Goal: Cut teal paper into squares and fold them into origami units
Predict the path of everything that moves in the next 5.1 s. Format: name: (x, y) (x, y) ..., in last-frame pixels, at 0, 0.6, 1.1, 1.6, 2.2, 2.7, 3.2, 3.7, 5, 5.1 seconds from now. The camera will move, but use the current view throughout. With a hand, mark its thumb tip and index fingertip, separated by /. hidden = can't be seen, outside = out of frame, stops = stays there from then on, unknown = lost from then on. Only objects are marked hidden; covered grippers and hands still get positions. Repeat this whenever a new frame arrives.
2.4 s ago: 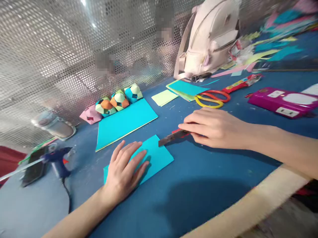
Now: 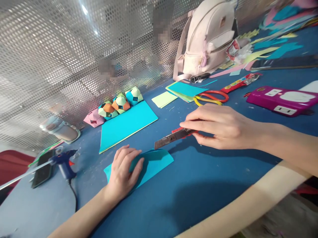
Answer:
red utility knife: (181, 134) (182, 137) (191, 144) (196, 147) (197, 152) (198, 154) (199, 155) (200, 158) (196, 164) (194, 163)
left hand: (140, 159)/(143, 153) (142, 159)/(143, 143) (149, 169)/(157, 158) (148, 170)/(159, 159) (152, 178)/(161, 162) (151, 177)/(161, 162) (152, 177)/(160, 162) (152, 176)/(161, 162) (148, 172)/(160, 161) (149, 172)/(160, 161)
right hand: (194, 131)/(179, 130) (189, 135)/(179, 133) (200, 141)/(186, 145) (202, 146)/(189, 148) (205, 151)/(189, 149) (207, 155)/(191, 152) (208, 157)/(192, 154) (208, 160)/(193, 156) (204, 166)/(188, 161) (204, 165)/(188, 161)

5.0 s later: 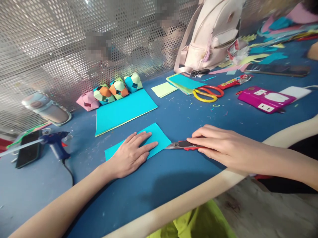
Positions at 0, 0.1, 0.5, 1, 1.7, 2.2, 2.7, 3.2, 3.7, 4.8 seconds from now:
red utility knife: (191, 145) (190, 145) (188, 146) (188, 148) (183, 152) (180, 153) (179, 155) (174, 158) (167, 162) (158, 167)
left hand: (147, 153)/(157, 145) (147, 153)/(157, 145) (147, 153)/(157, 144) (147, 153)/(157, 145) (146, 152)/(154, 144) (146, 153)/(154, 144) (146, 153)/(155, 145) (146, 152)/(154, 145) (146, 151)/(154, 146) (139, 157)/(149, 145)
right hand: (199, 147)/(184, 144) (199, 146)/(184, 144) (197, 148)/(182, 144) (195, 150)/(182, 147) (191, 154)/(178, 152) (188, 155)/(175, 151) (186, 157)/(174, 153) (182, 160)/(170, 157) (176, 163)/(163, 161) (167, 169)/(158, 163)

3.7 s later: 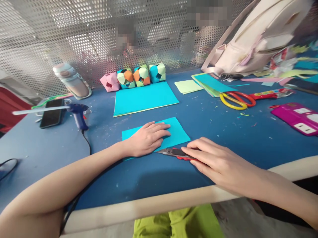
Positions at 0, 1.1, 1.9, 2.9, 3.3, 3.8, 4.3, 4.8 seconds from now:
red utility knife: (185, 155) (175, 157) (171, 161) (158, 164) (152, 166) (149, 166) (148, 171) (201, 106)
left hand: (163, 140)/(170, 137) (154, 144)/(164, 135) stops
right hand: (195, 158)/(181, 153) (185, 161)/(175, 154) (179, 164)/(169, 158) (167, 167)/(157, 162) (162, 168)/(152, 164) (157, 168)/(148, 165) (159, 175)/(149, 171) (204, 107)/(200, 104)

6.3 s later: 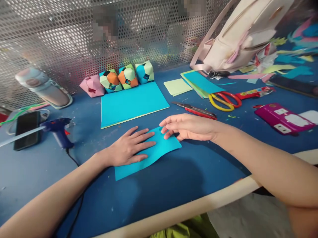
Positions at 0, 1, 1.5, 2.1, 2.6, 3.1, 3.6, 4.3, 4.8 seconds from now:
folded teal paper: (147, 152) (149, 149) (152, 143) (151, 128) (152, 139) (153, 142) (151, 147) (149, 144) (155, 133)
left hand: (145, 157)/(156, 145) (146, 157)/(155, 137) (145, 133)/(140, 137) (142, 129)/(137, 131) (143, 132)/(138, 132) (143, 133)/(142, 130) (142, 131)/(141, 126) (135, 124)/(149, 126) (145, 145)/(151, 127)
right hand: (164, 127)/(162, 127) (163, 131)/(159, 116) (167, 116)/(166, 103) (157, 128)/(163, 131) (160, 130)/(159, 133) (161, 134)/(152, 130) (167, 140)/(151, 147) (167, 136)/(150, 141) (169, 124)/(154, 128)

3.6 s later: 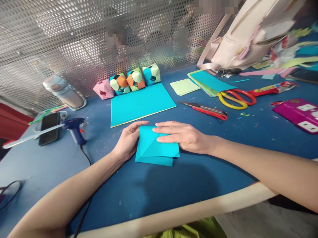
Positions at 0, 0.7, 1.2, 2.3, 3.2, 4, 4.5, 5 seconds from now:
folded teal paper: (157, 143) (156, 141) (161, 130) (159, 131) (160, 131) (160, 130) (149, 119) (150, 119)
left hand: (148, 128)/(148, 123) (142, 122)/(156, 124) (152, 142)/(157, 125) (147, 142)/(156, 122) (150, 135)/(156, 121) (151, 136)/(156, 122) (142, 128)/(141, 115) (143, 128)/(142, 120)
right hand: (173, 137)/(157, 143) (174, 133)/(156, 137) (175, 122)/(160, 124) (172, 127)/(157, 130) (172, 127)/(158, 131) (172, 128)/(158, 131) (167, 114)/(164, 121) (158, 132)/(165, 138)

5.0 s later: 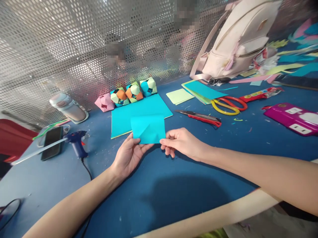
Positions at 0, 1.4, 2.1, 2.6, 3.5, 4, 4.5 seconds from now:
folded teal paper: (149, 130) (157, 139) (160, 145) (156, 140) (158, 154) (150, 138) (150, 131)
left hand: (142, 138)/(141, 130) (150, 142)/(147, 151) (143, 141)/(139, 154) (143, 138)/(139, 152) (150, 167)/(165, 159) (139, 154)/(147, 150) (133, 138)/(126, 152)
right hand: (156, 142)/(163, 147) (158, 138)/(160, 124) (166, 130)/(176, 138) (156, 138)/(163, 138) (162, 153)/(159, 155) (175, 125)/(176, 130) (155, 149)/(156, 150)

